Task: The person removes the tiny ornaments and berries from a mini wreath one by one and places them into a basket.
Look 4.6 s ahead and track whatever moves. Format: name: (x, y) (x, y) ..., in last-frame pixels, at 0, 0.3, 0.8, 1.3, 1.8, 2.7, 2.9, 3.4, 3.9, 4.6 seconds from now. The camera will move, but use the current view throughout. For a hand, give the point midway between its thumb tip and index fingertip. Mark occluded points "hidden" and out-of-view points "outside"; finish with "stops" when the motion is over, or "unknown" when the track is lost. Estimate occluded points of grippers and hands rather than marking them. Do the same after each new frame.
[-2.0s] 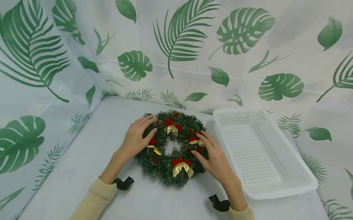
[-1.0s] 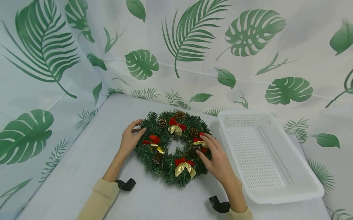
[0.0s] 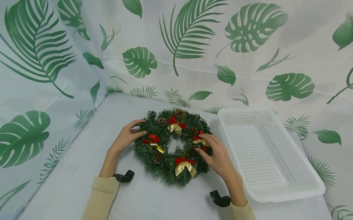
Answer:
small brown pine cone: (197, 147) (197, 147) (197, 148) (197, 147) (199, 147) (208, 147) (211, 147) (217, 144) (223, 141) (230, 136)
right hand: (203, 143) (201, 147) (199, 148) (200, 148) (203, 148) (212, 148) (215, 148) (222, 146) (228, 142) (236, 136)

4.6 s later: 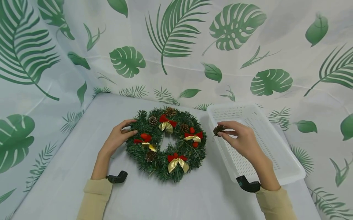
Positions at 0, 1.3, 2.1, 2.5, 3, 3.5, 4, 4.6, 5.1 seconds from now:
small brown pine cone: (219, 130) (224, 126) (223, 125) (221, 125) (221, 124) (219, 122) (218, 122) (218, 125) (218, 125)
right hand: (225, 131) (229, 124) (228, 122) (226, 122) (223, 123) (221, 121) (222, 121) (225, 122) (225, 122)

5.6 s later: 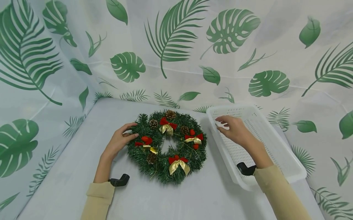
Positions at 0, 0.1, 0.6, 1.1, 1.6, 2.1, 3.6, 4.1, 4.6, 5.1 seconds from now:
right hand: (223, 124) (222, 124) (217, 128) (209, 133) (200, 140) (193, 144) (167, 153) (159, 155) (155, 159) (154, 161)

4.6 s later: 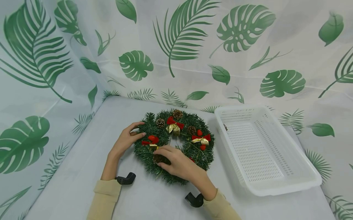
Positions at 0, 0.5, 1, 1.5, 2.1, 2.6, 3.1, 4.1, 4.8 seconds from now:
small brown pine cone: (158, 159) (157, 160) (158, 158) (165, 153) (182, 143) (194, 135) (205, 127) (230, 117) (235, 120)
right hand: (161, 159) (160, 160) (161, 159) (168, 154) (185, 144) (196, 136) (209, 128) (237, 114) (241, 117)

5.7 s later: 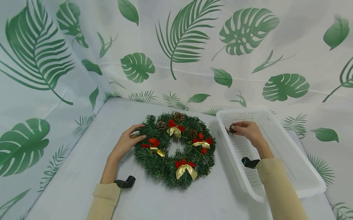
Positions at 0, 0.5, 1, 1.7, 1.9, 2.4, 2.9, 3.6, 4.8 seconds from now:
right hand: (239, 125) (236, 125) (238, 125) (235, 118) (234, 117) (228, 117) (220, 120) (212, 125) (202, 129)

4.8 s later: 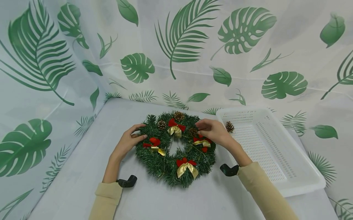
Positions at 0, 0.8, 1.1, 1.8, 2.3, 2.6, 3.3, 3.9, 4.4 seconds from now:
small brown pine cone: (193, 132) (193, 131) (193, 131) (193, 131) (194, 129) (195, 126) (197, 122) (205, 119) (214, 117)
right hand: (202, 128) (199, 130) (199, 131) (197, 132) (198, 129) (199, 126) (202, 123) (209, 119) (219, 116)

